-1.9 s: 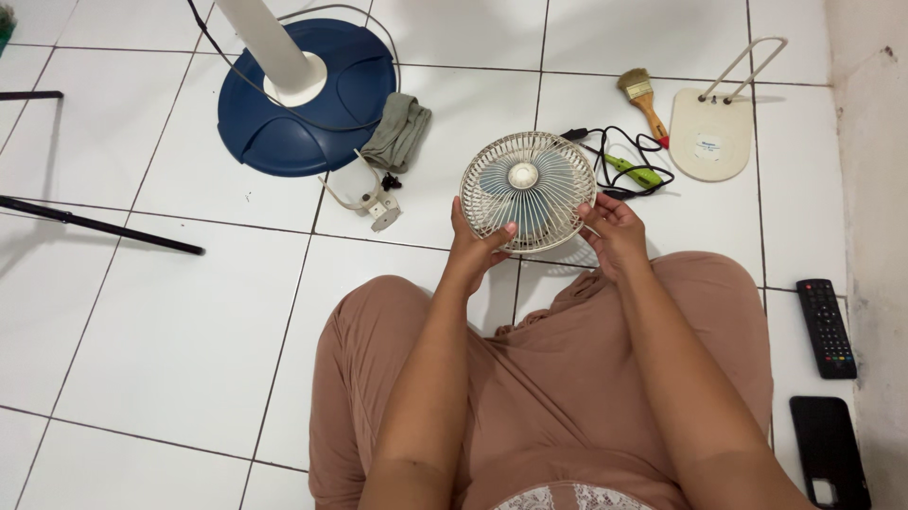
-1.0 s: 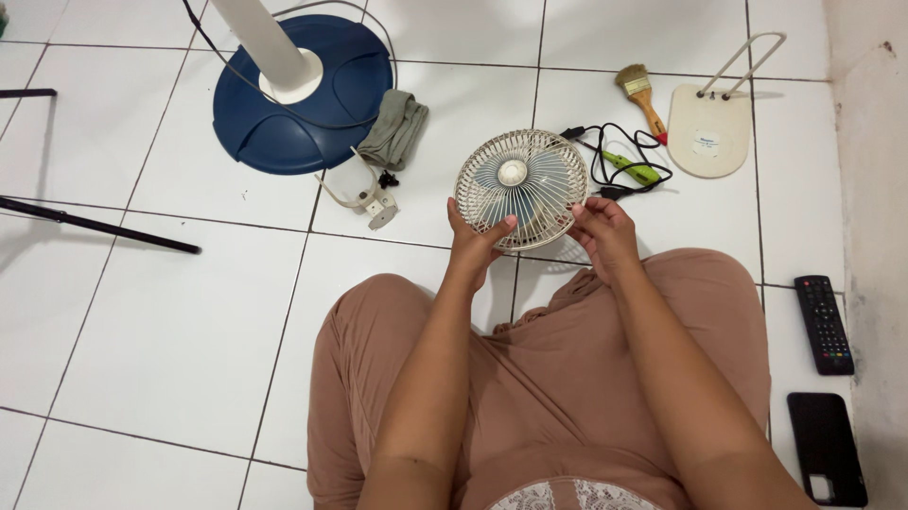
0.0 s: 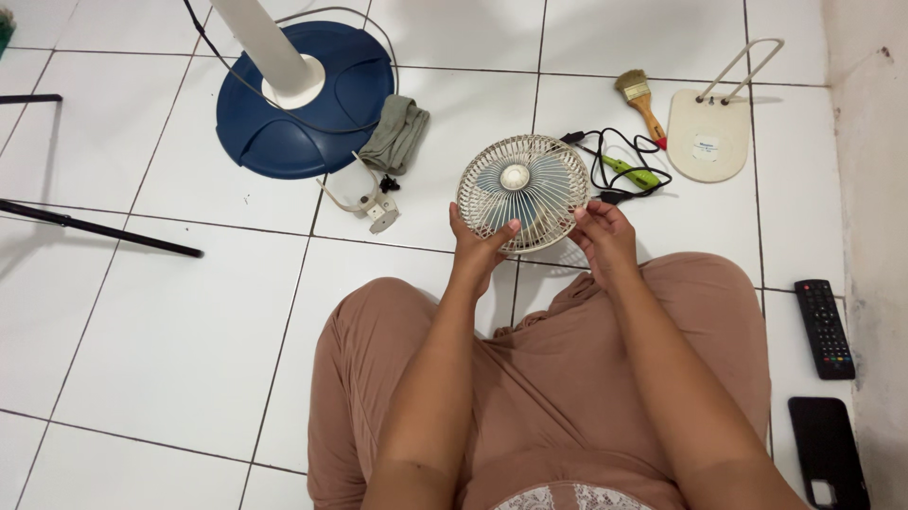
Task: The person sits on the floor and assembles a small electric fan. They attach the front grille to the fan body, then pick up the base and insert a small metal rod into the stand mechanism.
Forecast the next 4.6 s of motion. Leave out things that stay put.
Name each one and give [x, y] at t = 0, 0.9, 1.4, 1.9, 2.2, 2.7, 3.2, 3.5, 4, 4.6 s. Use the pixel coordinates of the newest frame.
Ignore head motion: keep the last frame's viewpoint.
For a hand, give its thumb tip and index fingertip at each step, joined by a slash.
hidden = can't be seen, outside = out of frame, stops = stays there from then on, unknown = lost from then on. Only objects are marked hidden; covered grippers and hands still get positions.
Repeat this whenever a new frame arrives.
small white fan head with cord: [522, 193] [537, 190] [541, 190] [539, 190] [541, 190] [534, 187] [518, 155] [522, 157] [516, 168] [516, 208]
left hand: [515, 225]/[452, 207] [493, 219]/[466, 202] [517, 227]/[499, 207] [516, 225]/[498, 206] [516, 226]/[499, 211] [515, 213]/[481, 196] [511, 207]/[487, 197] [508, 206]/[489, 195] [486, 193]/[486, 198] [487, 205]/[483, 203]
right hand: [580, 210]/[586, 204] [597, 202]/[598, 187] [542, 245]/[611, 189] [541, 239]/[606, 186] [542, 239]/[605, 187] [559, 218]/[606, 200] [549, 224]/[560, 200] [547, 204]/[567, 149] [537, 201]/[520, 159] [514, 262]/[512, 241]

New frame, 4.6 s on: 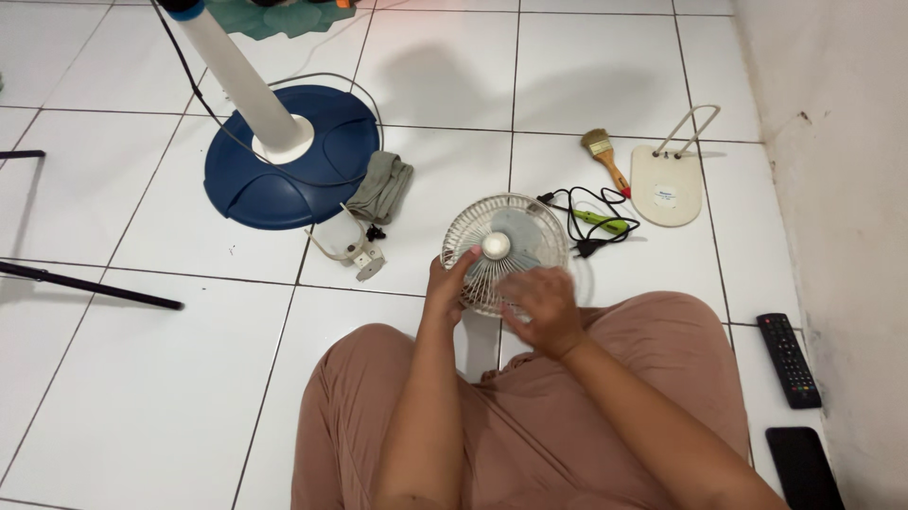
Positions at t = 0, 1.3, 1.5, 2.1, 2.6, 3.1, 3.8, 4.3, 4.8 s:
small white fan head with cord: [504, 252] [509, 272] [509, 271] [512, 269] [514, 269] [514, 271] [522, 251] stops
left hand: [477, 249]/[472, 248] [493, 250]/[460, 228] [498, 248]/[464, 227] [510, 254]/[466, 227] [513, 256]/[470, 226] [480, 233]/[476, 237] [525, 270]/[497, 219] [521, 252]/[504, 225] [525, 254]/[508, 229]
right hand: [504, 302]/[502, 282] [540, 259]/[549, 238] [540, 253]/[549, 238] [536, 244]/[543, 235] [535, 244]/[542, 234] [538, 235]/[543, 219] [531, 255]/[552, 224] [531, 257]/[539, 231] [533, 251]/[541, 233]

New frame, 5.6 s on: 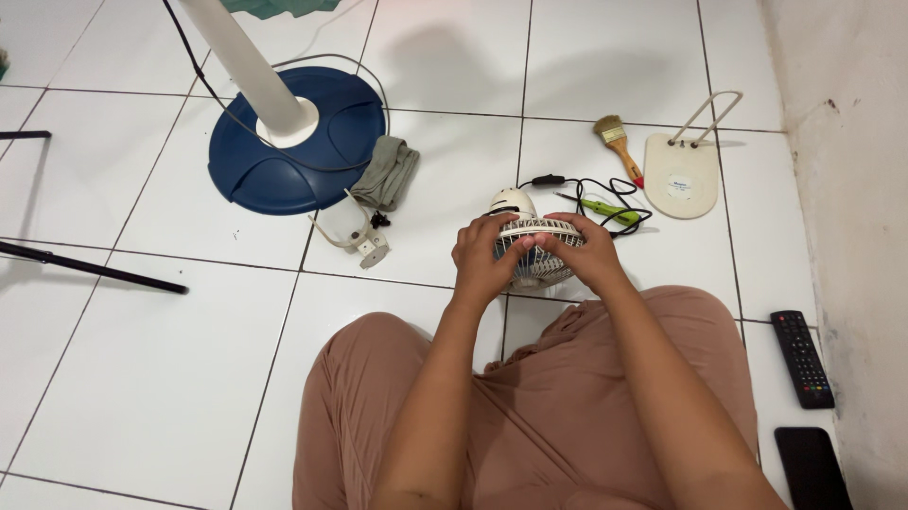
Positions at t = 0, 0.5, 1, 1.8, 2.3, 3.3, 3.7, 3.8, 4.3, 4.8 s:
left hand: [532, 242]/[515, 218] [531, 240]/[514, 218] [530, 239]/[513, 217] [533, 238]/[515, 216] [530, 242]/[512, 221] [526, 243]/[518, 221] [526, 242]/[518, 223] [526, 241]/[518, 223] [525, 238]/[518, 221] [527, 260]/[495, 210]
right hand: [539, 238]/[547, 222] [538, 238]/[547, 222] [538, 237]/[546, 222] [540, 236]/[547, 220] [534, 239]/[535, 218] [532, 241]/[532, 218] [529, 239]/[531, 219] [528, 239]/[531, 220] [529, 238]/[529, 217] [527, 269]/[544, 199]

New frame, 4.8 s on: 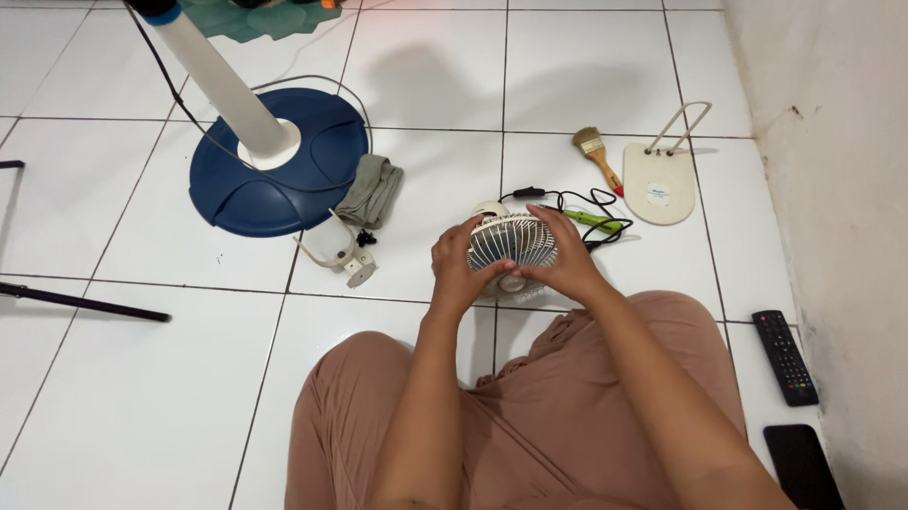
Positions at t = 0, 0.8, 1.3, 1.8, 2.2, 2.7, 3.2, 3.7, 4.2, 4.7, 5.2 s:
small white fan head with cord: [511, 249] [500, 252] [496, 231] [498, 216] [493, 211] [490, 199] [479, 158] [460, 117] [407, 75] stops
green-handled screwdriver: [593, 221] [593, 221] [593, 221] [593, 221] [593, 221] [595, 216] [527, 153] [525, 143] [523, 135] [521, 128] [547, 139]
folded grey cloth: [369, 191] [369, 191] [369, 191] [369, 191] [369, 191] [369, 191] [369, 191] [369, 191] [369, 191] [402, 188] [566, 226]
left hand: [514, 267]/[480, 219] [493, 259]/[449, 233] [483, 241]/[443, 231] [497, 240]/[447, 232] [490, 239]/[444, 236] [486, 229]/[442, 230] [478, 182]/[433, 179] [449, 135]/[418, 125] [415, 136]/[389, 136] [427, 210]/[400, 189] [566, 252]/[587, 232]
right hand: [514, 276]/[527, 207] [515, 271]/[557, 240] [523, 255]/[554, 226] [548, 233]/[584, 218] [548, 245]/[578, 212] [558, 229]/[582, 206] [532, 157]/[534, 138] [518, 116]/[512, 95] [512, 147]/[510, 111] [524, 140]/[564, 108] [558, 143]/[561, 146]

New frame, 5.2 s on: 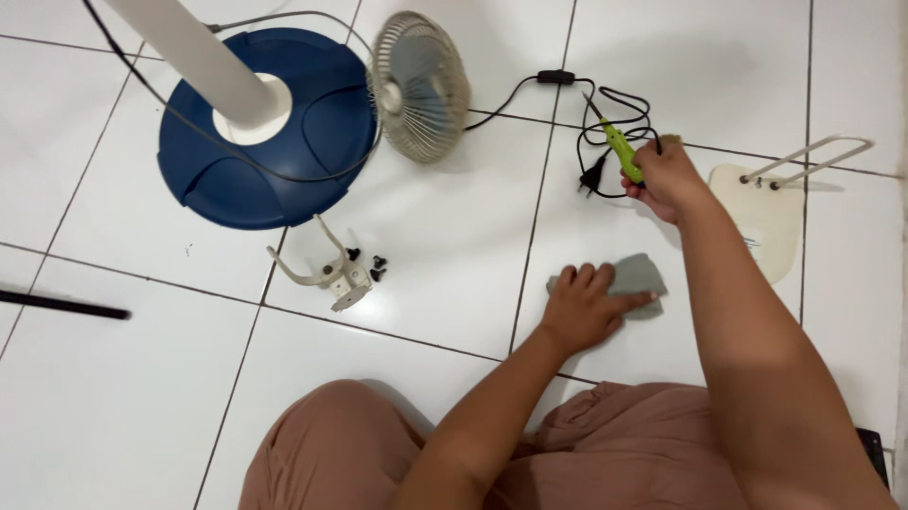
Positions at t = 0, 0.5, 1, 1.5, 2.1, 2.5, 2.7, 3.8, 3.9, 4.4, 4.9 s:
green-handled screwdriver: [620, 146] [671, 124] [613, 156] [612, 190] [586, 241] [646, 207] [665, 200] [653, 226] stops
folded grey cloth: [624, 288] [544, 188] [407, 178] [381, 193] stops
wooden paintbrush with red tip: [687, 181] [687, 181] [687, 181] [687, 181] [670, 190] [684, 208] [687, 216] stops
cream fan base with wire stand: [760, 220] [760, 220] [760, 220] [760, 220] [760, 220] [760, 220] [767, 226] [677, 255] [629, 255] [534, 278] [525, 258]
left hand: [618, 312]/[652, 295] [535, 213]/[558, 185] [405, 199]/[410, 171] [574, 205]/[584, 198] [609, 202]/[597, 202] [649, 224]/[639, 195] [669, 220]/[655, 190] [657, 198]/[649, 197] [599, 217]/[592, 213] [479, 272]/[476, 268] [480, 278]/[477, 272]
right hand: [634, 152]/[637, 153] [653, 148]/[666, 138] [605, 181]/[627, 173] [603, 206]/[611, 212] [654, 241]/[657, 228] [675, 241]/[673, 243] [720, 230]/[730, 223] [607, 230]/[673, 183] [569, 254]/[614, 198] [489, 301]/[492, 252] [502, 292]/[498, 252]

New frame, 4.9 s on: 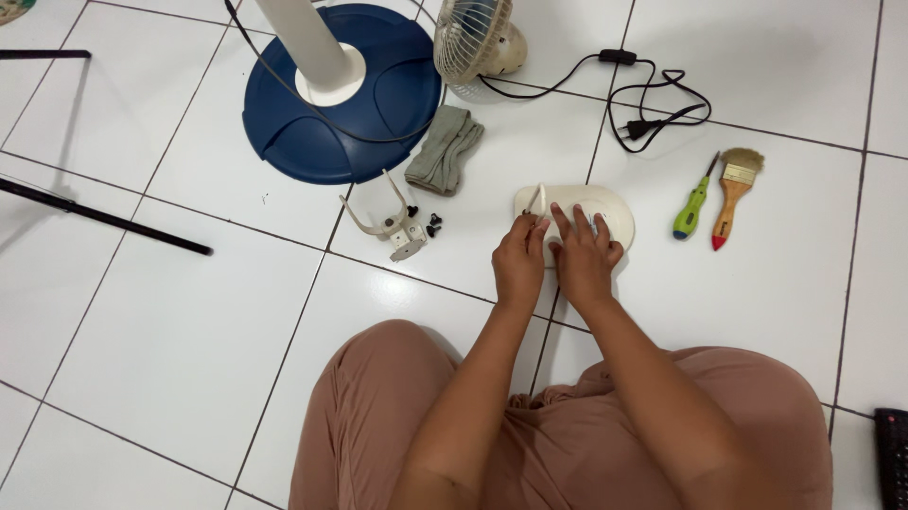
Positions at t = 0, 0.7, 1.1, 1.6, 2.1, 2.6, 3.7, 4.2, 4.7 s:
white U-shaped fan bracket: [384, 224] [385, 222] [393, 219] [392, 216] [377, 202] [431, 181] [522, 211] [532, 243] [522, 211]
small metal mounting plate: [409, 248] hidden hidden [416, 232] [443, 229] [473, 225] [577, 252] [596, 265] [606, 283]
left hand: [541, 223]/[538, 220] [416, 236]/[415, 225] [417, 242]/[402, 224] [394, 240]/[397, 214] [405, 219]/[393, 192] [438, 221]/[450, 188] [565, 221]/[556, 222] [575, 265]/[564, 266] [541, 241]/[518, 215]
right hand: [555, 248]/[555, 208] [460, 259]/[448, 245] [436, 249]/[420, 230] [422, 242]/[419, 220] [429, 247]/[433, 239] [474, 225]/[480, 224] [583, 255]/[578, 249] [603, 262]/[600, 260] [617, 287]/[612, 277]

